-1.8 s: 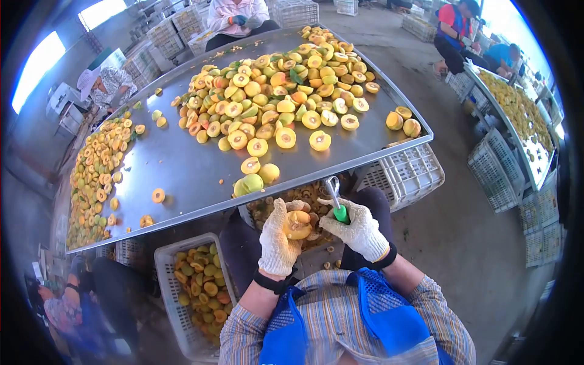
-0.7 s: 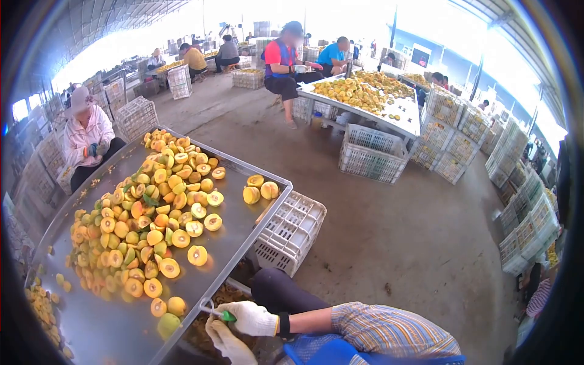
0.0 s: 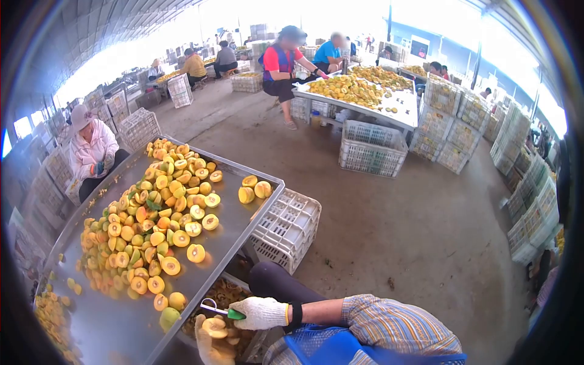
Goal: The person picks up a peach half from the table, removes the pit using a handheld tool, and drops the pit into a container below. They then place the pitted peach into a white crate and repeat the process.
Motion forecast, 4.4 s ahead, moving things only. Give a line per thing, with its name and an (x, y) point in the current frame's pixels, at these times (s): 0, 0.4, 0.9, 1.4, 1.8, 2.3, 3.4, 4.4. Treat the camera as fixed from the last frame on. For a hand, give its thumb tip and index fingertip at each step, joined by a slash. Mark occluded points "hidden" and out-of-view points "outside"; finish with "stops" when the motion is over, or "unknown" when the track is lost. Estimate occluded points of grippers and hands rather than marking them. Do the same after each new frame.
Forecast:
green-handled pitting tool: (228, 313) (229, 328) (231, 328) (237, 330) (238, 330) (244, 335) (227, 320) (219, 335)
orange-yellow peach half: (214, 328) (208, 338) (207, 337) (207, 332) (212, 334) (218, 335) hidden hidden
large green-yellow peach half: (171, 318) (171, 318) (171, 318) (171, 318) (171, 318) (171, 318) (171, 318) (197, 339)
left hand: (200, 331)/(210, 322) (184, 336)/(203, 334) (187, 331)/(198, 325) (179, 330)/(199, 318) (184, 331)/(205, 320) (187, 328)/(213, 324) outside (169, 338)/(194, 328)
right hand: (235, 326)/(229, 311) (239, 337)/(230, 324) (241, 335)/(241, 331) (241, 337)/(233, 324) (247, 335)/(239, 327) (253, 345)/(251, 336) (236, 326)/(237, 319) (226, 340)/(214, 330)

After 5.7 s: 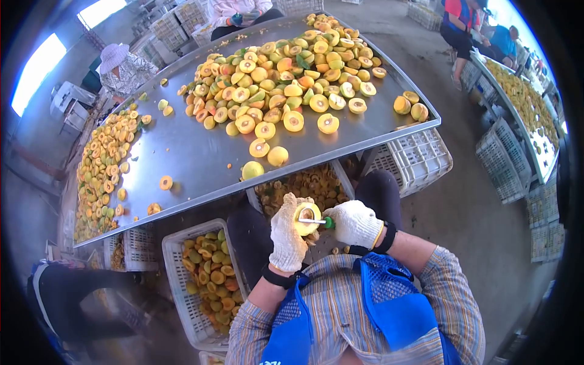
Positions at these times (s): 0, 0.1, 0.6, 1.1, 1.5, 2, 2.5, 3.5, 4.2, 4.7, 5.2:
green-handled pitting tool: (322, 222) (325, 224) (322, 219) (314, 233) (327, 235) (325, 225) (322, 230) (325, 220) (310, 217) (307, 212) (313, 220)
green-yellow peach half: (253, 171) (253, 171) (253, 171) (253, 171) (253, 171) (253, 171) (253, 171) (253, 171) (236, 168) (268, 197) (284, 211)
left hand: (286, 197)/(309, 203) (291, 199)/(311, 206) (306, 196)/(311, 199) (259, 188)/(304, 200) (288, 191)/(311, 209) (290, 181)/(312, 203) (294, 179)/(315, 206) (205, 246)/(203, 253) (234, 157)/(233, 156) (244, 195)/(266, 175) (261, 194)/(281, 189)
right hand: (335, 229)/(327, 222) (336, 231)/(328, 224) (331, 226)/(323, 219) (316, 245)/(315, 241) (316, 252)/(316, 232) (318, 235)/(324, 227) (315, 246)/(312, 233) (332, 224)/(333, 222) (318, 227)/(317, 219) (308, 225)/(303, 203) (317, 226)/(309, 208)

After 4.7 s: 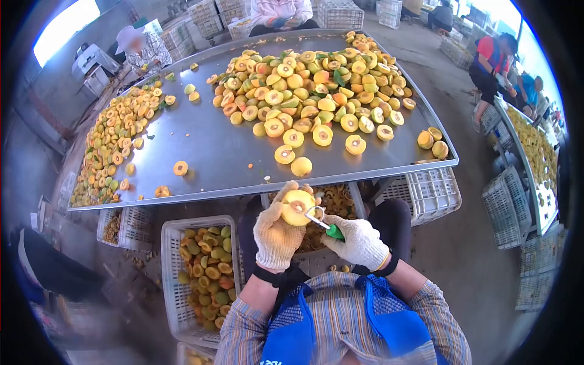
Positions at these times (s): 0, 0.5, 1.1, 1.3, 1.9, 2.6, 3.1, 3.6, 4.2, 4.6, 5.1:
green-handled pitting tool: (328, 227) (332, 236) (335, 244) (335, 249) (328, 243) (325, 261) (334, 233) (347, 214) (336, 229) stops
green-yellow peach half: (297, 207) (306, 222) (321, 241) (324, 243) (320, 230) (319, 245) hidden hidden hidden hidden hidden
yellow peach half: (301, 166) (301, 166) (301, 166) (301, 166) (301, 166) (301, 166) (301, 166) (301, 162) (319, 212) (323, 218) (323, 219)
left hand: (274, 201)/(299, 185) (287, 202)/(307, 200) (308, 205)/(333, 226) (333, 211)/(334, 241) (311, 199)/(329, 214) (318, 214)/(330, 239) (231, 210)/(222, 206) (310, 164)/(298, 155) (297, 198)/(322, 192) (301, 196)/(326, 199) (300, 197)/(323, 200)
right hand: (326, 240)/(324, 218) (334, 242)/(330, 224) (349, 247)/(342, 242) (350, 254)/(347, 249) (333, 256)/(336, 251) (320, 281)/(313, 278) (342, 240)/(342, 235) (347, 226)/(347, 215) (337, 237)/(338, 225) (335, 240)/(334, 233) (338, 239)/(337, 231)

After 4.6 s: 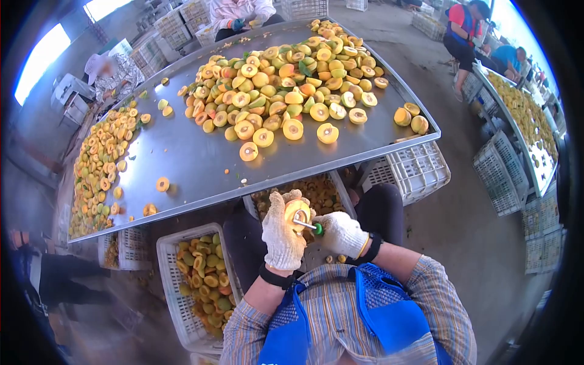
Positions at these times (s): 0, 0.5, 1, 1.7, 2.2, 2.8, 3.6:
green-handled pitting tool: (313, 227) (315, 225) (313, 233) (317, 226) (306, 216) (300, 222) (295, 223)
yellow peach half: (297, 214) (297, 216) (297, 219) (287, 221) (194, 247) hidden hidden
left hand: (270, 196)/(297, 195) (269, 198)/(294, 196) (277, 191)/(301, 203) (270, 196)/(293, 207) (183, 242)/(193, 236) (203, 264)/(198, 267) (215, 274)/(211, 272)
right hand: (317, 234)/(315, 227) (319, 233)/(318, 225) (315, 243)/(320, 240) (310, 241)/(316, 236) (299, 231)/(299, 227) (293, 238)/(298, 228) (288, 238)/(292, 230)

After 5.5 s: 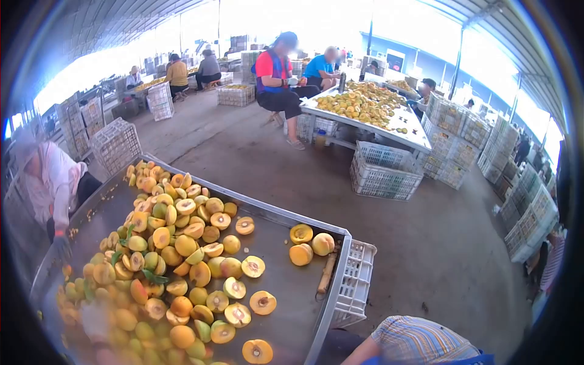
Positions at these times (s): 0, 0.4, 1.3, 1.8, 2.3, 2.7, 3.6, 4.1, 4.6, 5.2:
bunch of peach halves: hidden (171, 356) outside (219, 357) outside stops

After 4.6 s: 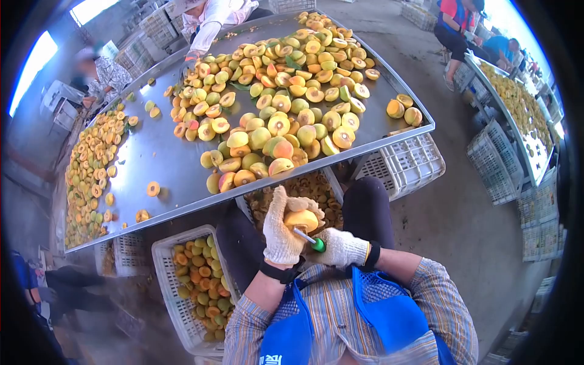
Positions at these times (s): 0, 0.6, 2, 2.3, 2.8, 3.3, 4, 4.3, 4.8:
green-handled pitting tool: (313, 242) (307, 244) (299, 216) (286, 223) (297, 227) (304, 228) (302, 229) (303, 228) (303, 234)
red-blushed peach half: (226, 182) (226, 182) (203, 185) (243, 205) (272, 221) (282, 225) (273, 219) (281, 219) (284, 221)
left hand: (275, 190)/(300, 203) (278, 191)/(299, 213) (192, 188)/(194, 178) (217, 195)/(230, 187) (233, 208)/(267, 202) (254, 204)/(283, 206) (245, 210)/(264, 198) (253, 212)/(271, 199) (251, 206)/(279, 205)
right hand: (312, 256)/(317, 248) (302, 263)/(301, 255) (296, 231)/(295, 214) (289, 232)/(282, 205) (302, 231)/(296, 222) (310, 232)/(310, 230) (304, 240)/(304, 230) (307, 239)/(308, 229) (307, 243)/(307, 239)

